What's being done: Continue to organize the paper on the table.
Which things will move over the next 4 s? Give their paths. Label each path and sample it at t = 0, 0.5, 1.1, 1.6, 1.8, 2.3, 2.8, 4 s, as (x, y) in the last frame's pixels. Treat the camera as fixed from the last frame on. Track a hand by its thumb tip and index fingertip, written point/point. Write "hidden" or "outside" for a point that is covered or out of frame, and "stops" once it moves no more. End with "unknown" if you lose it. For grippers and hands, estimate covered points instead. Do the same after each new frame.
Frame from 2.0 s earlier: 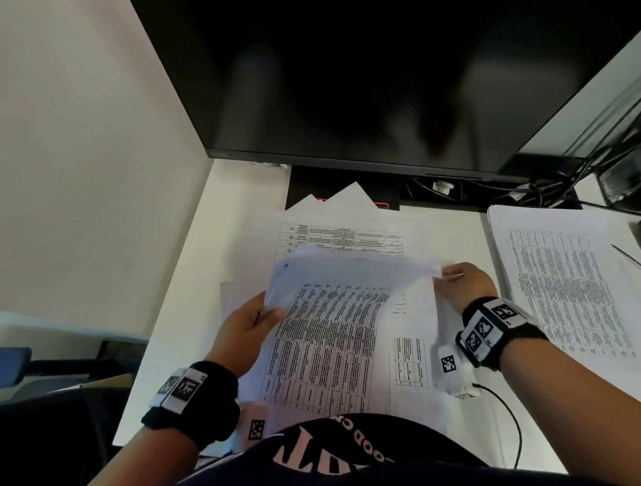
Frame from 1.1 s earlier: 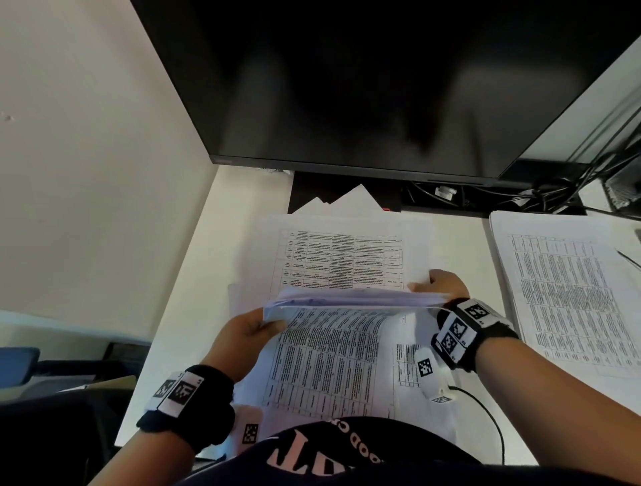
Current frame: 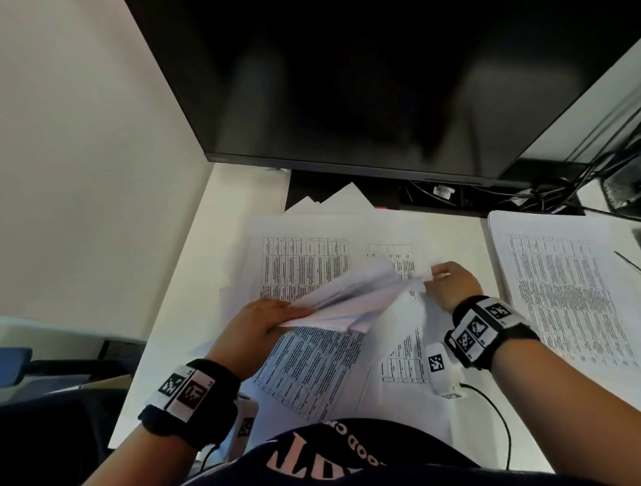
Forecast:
sheaf of printed sheets: (320, 346) (270, 303) (262, 312) (309, 291) (339, 305) (365, 215) (380, 174) (389, 217)
left hand: (289, 320)/(314, 306) (220, 298)/(194, 269) (205, 298)/(202, 278) (249, 280)/(254, 273) (281, 287)/(270, 275) (284, 226)/(280, 198) (290, 215)/(270, 173) (312, 228)/(296, 198)
right hand: (429, 285)/(432, 275) (427, 282)/(440, 265) (354, 302)/(367, 298) (386, 308)/(378, 298) (396, 290)/(385, 292) (437, 240)/(437, 211) (453, 227)/(467, 191) (541, 168)/(548, 137)

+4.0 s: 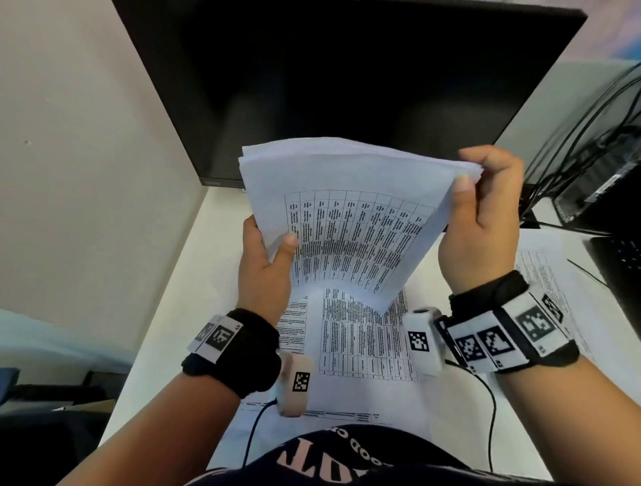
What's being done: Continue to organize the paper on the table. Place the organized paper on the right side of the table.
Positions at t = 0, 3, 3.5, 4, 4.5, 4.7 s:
sheaf of printed sheets: (363, 346) (363, 346) (360, 319) (396, 323) (362, 305) (355, 313)

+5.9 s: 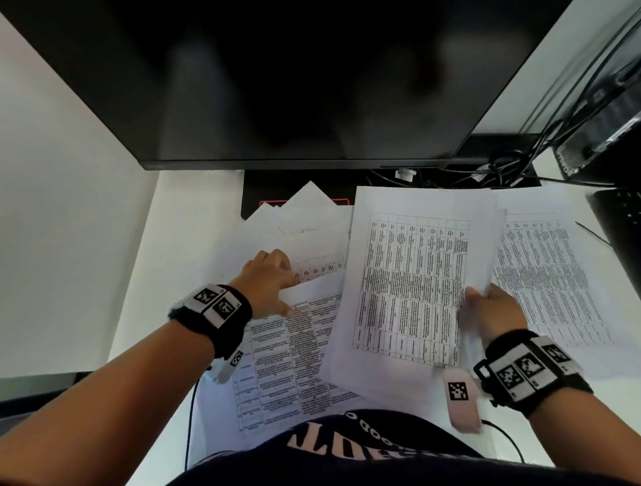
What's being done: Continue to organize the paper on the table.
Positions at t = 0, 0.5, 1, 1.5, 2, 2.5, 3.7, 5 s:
sheaf of printed sheets: (411, 293) (410, 296) (381, 298) (340, 314) (321, 325) (293, 336) (304, 386) (334, 326)
left hand: (300, 310)/(296, 287) (282, 273)/(268, 254) (272, 250)/(266, 251) (277, 335)/(282, 342) (242, 347)/(237, 340) (248, 342)/(231, 345) (235, 433)/(234, 379) (277, 323)/(262, 293)
right hand: (471, 291)/(462, 297) (471, 297)/(462, 304) (441, 291)/(442, 291) (381, 302)/(383, 303) (370, 320)/(372, 292) (346, 333)/(334, 311) (341, 278)/(343, 258) (380, 318)/(399, 307)

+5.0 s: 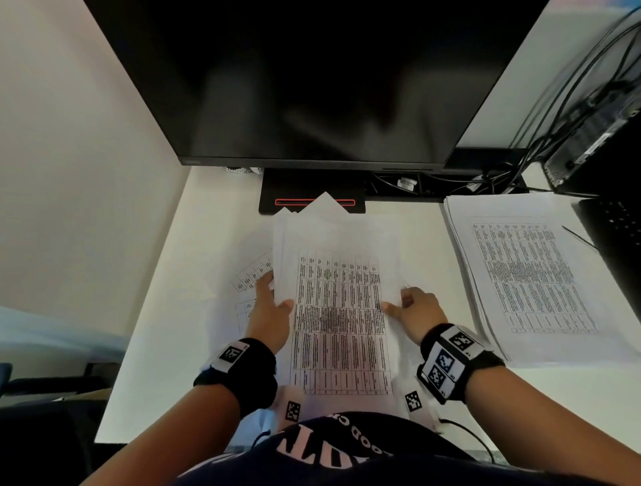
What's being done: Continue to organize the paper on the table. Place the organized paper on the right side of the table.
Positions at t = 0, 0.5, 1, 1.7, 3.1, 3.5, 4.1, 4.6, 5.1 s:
sheaf of printed sheets: (339, 316) (338, 194) (335, 203) (369, 204) hidden (515, 272) hidden hidden hidden
sheaf of printed sheets: hidden (331, 338) (331, 338) (331, 338) (331, 338) (331, 338) (311, 331) (288, 320) (246, 303)
left hand: (287, 299)/(276, 274) (261, 208)/(254, 181) (275, 217)/(249, 191) (297, 226)/(295, 202) unknown
right hand: (380, 299)/(399, 293) (409, 213)/(406, 188) (399, 222)/(398, 191) (437, 222)/(433, 197) unknown

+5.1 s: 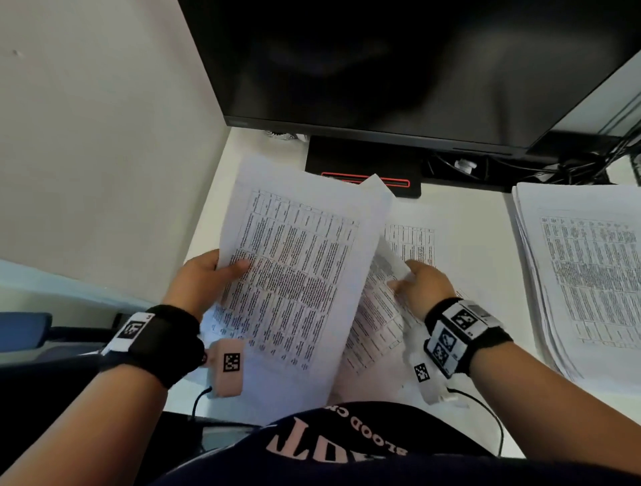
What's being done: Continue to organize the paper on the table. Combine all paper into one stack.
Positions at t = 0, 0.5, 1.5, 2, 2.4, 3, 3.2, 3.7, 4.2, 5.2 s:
sheaf of printed sheets: (290, 286) (354, 291) (353, 315) (316, 296) (332, 292) (341, 295) (350, 267) (407, 188) (519, 228) (625, 285)
left hand: (249, 260)/(250, 260) (315, 277)/(287, 248) (316, 295)/(314, 282) (273, 298)/(253, 279) (282, 299)/(276, 285) (295, 290)/(277, 278) (300, 271)/(299, 249) (327, 226)/(314, 201) (405, 224)/(399, 201) (555, 269)/(523, 263)
right hand: (391, 280)/(396, 275) (430, 273)/(426, 281) (442, 275)/(448, 252) (420, 281)/(420, 271) (397, 291)/(398, 302) (406, 288)/(403, 291) (408, 263)/(414, 249) (452, 241)/(459, 220) (580, 243)/(586, 220) outside

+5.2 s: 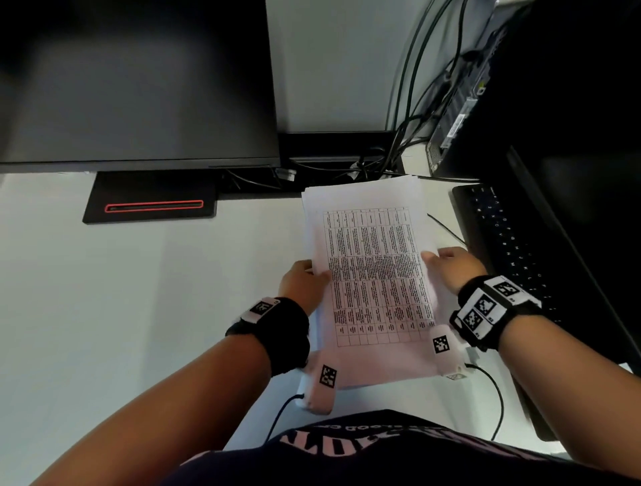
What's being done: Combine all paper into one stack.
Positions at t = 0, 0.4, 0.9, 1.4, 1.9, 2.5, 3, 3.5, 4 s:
thick stack of printed paper: (376, 286) (340, 293) (184, 172) (155, 242) (140, 257) (125, 261) (128, 307) (126, 311) (112, 320)
left hand: (333, 270)/(320, 266) (299, 282)/(293, 280) (120, 241)/(93, 204) (91, 272)/(57, 240) (83, 278)/(65, 255) (47, 278)/(56, 249) (54, 326)/(64, 293) (57, 302)/(50, 279) (70, 328)/(50, 303)
right hand: (426, 254)/(436, 254) (389, 277)/(390, 268) (291, 220)/(307, 174) (255, 260)/(271, 216) (250, 290)/(261, 276) (238, 300)/(250, 263) (222, 330)/(258, 274) (234, 320)/(255, 291) (234, 298)/(217, 265)

